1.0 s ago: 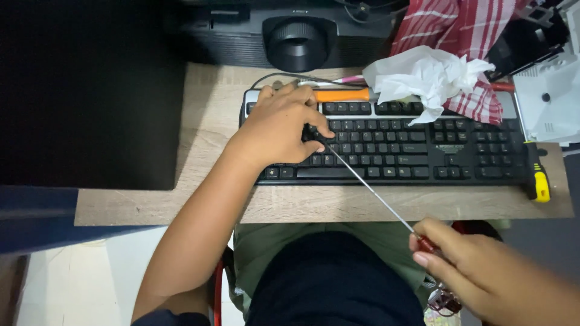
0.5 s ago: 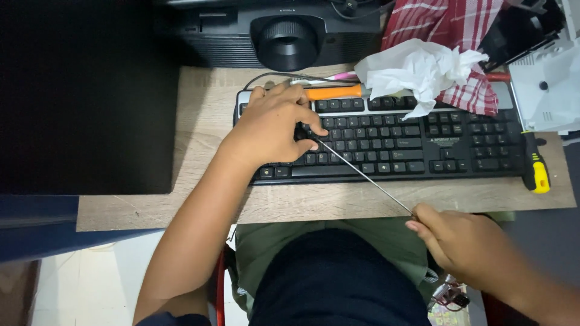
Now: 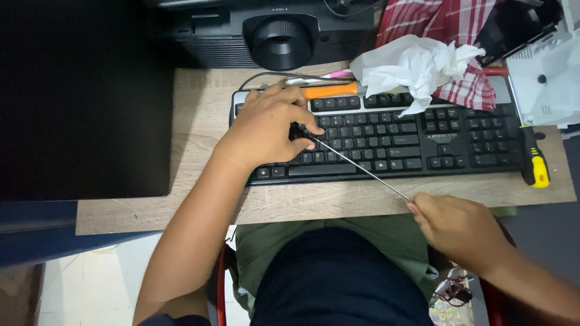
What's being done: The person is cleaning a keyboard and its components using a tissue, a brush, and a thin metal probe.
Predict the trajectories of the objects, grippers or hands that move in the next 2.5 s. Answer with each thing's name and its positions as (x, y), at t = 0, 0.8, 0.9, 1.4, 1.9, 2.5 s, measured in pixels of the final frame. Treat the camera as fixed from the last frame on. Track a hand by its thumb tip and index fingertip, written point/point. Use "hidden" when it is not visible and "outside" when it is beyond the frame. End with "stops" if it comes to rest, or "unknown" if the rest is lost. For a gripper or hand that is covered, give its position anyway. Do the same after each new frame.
long thin screwdriver with red handle: (377, 178) (375, 175) (375, 175) (396, 177) (399, 176) (388, 162)
right hand: (414, 213)/(426, 220) (405, 202)/(417, 202) (402, 209)/(414, 196) (437, 211)/(449, 211) (441, 203)/(456, 209) (423, 183)/(456, 196)

